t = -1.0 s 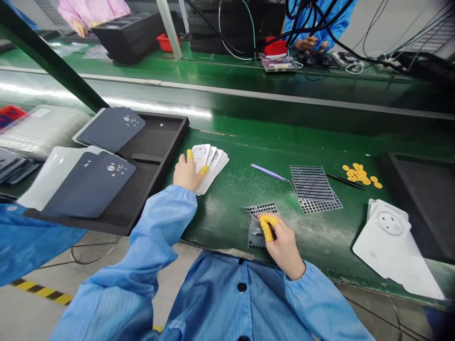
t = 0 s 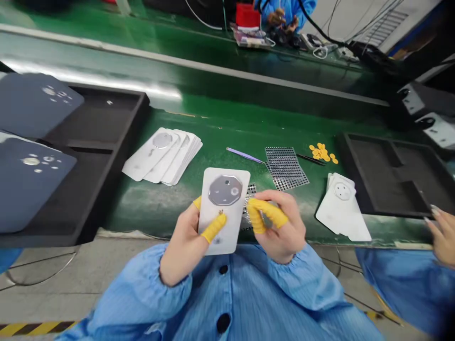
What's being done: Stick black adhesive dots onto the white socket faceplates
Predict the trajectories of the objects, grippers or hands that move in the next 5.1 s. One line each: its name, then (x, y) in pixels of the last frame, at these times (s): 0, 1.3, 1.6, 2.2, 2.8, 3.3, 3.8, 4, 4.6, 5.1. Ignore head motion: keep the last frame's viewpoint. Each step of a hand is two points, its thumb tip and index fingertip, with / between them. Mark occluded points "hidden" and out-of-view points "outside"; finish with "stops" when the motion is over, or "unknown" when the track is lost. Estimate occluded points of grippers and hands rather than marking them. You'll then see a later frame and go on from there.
clear sheet of black adhesive dots: (249, 206) (238, 207) (229, 204) (232, 205) (235, 203) (235, 192) stops
white faceplate: (223, 211) hidden (216, 221) (218, 226) (198, 215) (216, 231) (221, 237) (221, 238) (222, 237) (252, 219)
right hand: (253, 207)/(253, 201) (239, 216)/(234, 204) (241, 219)/(234, 209) (237, 214)/(231, 207) (241, 203)/(235, 202) (226, 226)/(215, 216) (229, 234)/(217, 219) (229, 236)/(213, 217) (226, 218)/(235, 181) (249, 205)/(260, 182)

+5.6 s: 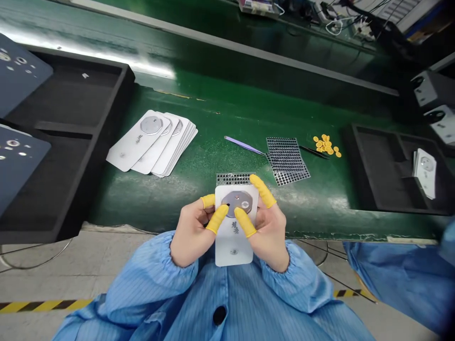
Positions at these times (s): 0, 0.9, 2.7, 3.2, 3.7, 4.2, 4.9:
clear sheet of black adhesive dots: (235, 180) (235, 180) (229, 196) (220, 194) (217, 194) (228, 187) (226, 182)
white faceplate: (235, 225) (200, 202) (342, 211) stops
white faceplate: (136, 140) (136, 140) (124, 166) (207, 228) (212, 233) (209, 232) (202, 229)
left hand: (233, 209)/(233, 199) (187, 209)/(187, 210) (153, 181)/(146, 151) (221, 217)/(220, 213) (219, 221)/(224, 210) unknown
right hand: (236, 210)/(253, 175) (251, 145)/(248, 140) (233, 214)/(227, 207) (229, 222)/(222, 211) (229, 220)/(215, 215) (225, 202)/(218, 197) (214, 231)/(205, 216)

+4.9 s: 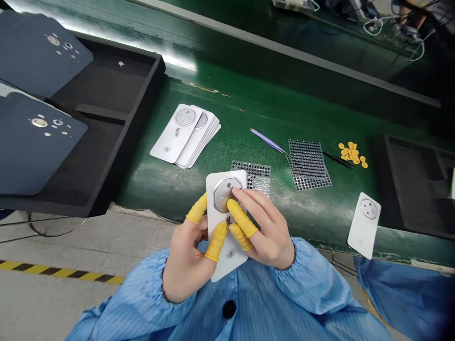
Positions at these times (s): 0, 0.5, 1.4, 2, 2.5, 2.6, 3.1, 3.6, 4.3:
clear sheet of black adhesive dots: (252, 180) (252, 180) (252, 180) (252, 180) (252, 180) (252, 180) (249, 182) (243, 184) (249, 183)
white faceplate: (227, 224) (228, 228) (232, 230) (228, 221) (225, 220) (221, 224) (208, 213) (233, 226) (225, 219)
right hand: (236, 228)/(229, 211) (236, 229)/(229, 211) (241, 233)/(234, 212) (247, 207)/(253, 186) (239, 212)/(240, 192) (237, 214)/(239, 193) (255, 197)/(249, 189) (251, 206)/(242, 200) (249, 193)/(245, 193)

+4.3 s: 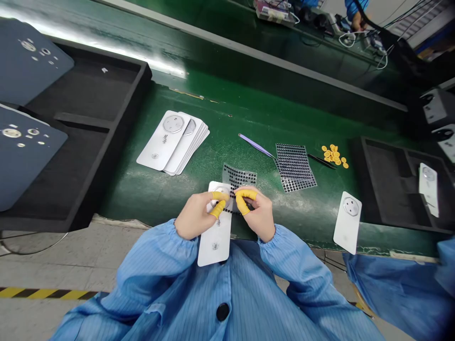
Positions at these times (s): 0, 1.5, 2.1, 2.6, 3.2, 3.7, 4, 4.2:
clear sheet of black adhesive dots: (238, 188) (219, 181) stops
white faceplate: (215, 224) (194, 237) (203, 236) (217, 239) (229, 244) (338, 215) (342, 217) (343, 221)
white faceplate: (164, 140) (164, 140) (164, 140) (164, 140) (164, 140) (164, 141) (130, 137) (111, 134)
left hand: (221, 205)/(227, 198) (202, 231)/(199, 227) (210, 230)/(209, 227) (226, 221)/(226, 214) (237, 217)/(235, 224) (181, 146)/(165, 128) unknown
right hand: (238, 198)/(234, 198) (211, 234)/(203, 219) (221, 231)/(206, 207) (234, 214)/(245, 179) (233, 223)/(240, 192) (346, 200)/(361, 187) (327, 199)/(337, 188) (270, 203)/(276, 185)

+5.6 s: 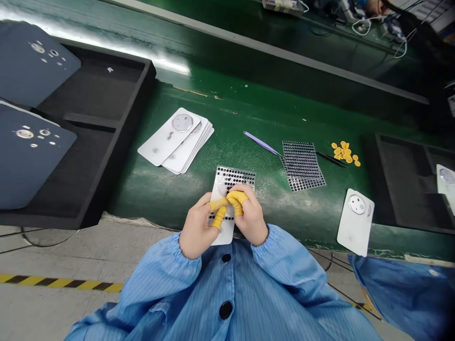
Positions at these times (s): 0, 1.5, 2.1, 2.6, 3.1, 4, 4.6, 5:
clear sheet of black adhesive dots: (234, 191) (247, 191) (239, 188) (236, 187) (229, 194) (228, 189) (233, 185) (234, 185)
white faceplate: (223, 210) (219, 219) (220, 215) (185, 227) (231, 233) (231, 224) (222, 206) (222, 217)
left hand: (222, 212)/(231, 203) (223, 232)/(208, 198) (223, 226)/(207, 192) (190, 199)/(188, 194) (233, 212)/(234, 203) (231, 204)/(231, 195) (231, 203)/(236, 195) unknown
right hand: (236, 202)/(225, 197) (237, 221)/(227, 200) (238, 217)/(231, 197) (235, 205)/(226, 199) (239, 208)/(232, 202) (239, 203)/(230, 192) unknown

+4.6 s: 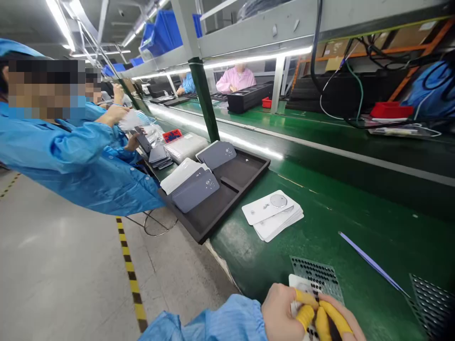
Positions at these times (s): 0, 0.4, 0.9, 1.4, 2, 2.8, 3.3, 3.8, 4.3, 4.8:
clear sheet of black adhesive dots: (318, 289) (321, 290) (329, 280) (329, 280) (329, 280) (329, 280) (324, 281) (328, 310) (315, 306) (339, 311)
white faceplate: (306, 308) (313, 322) outside outside outside hidden hidden hidden hidden hidden
white faceplate: (267, 207) (267, 207) (267, 207) (267, 207) (267, 207) (267, 205) (269, 256) (314, 338) (302, 332) (281, 291)

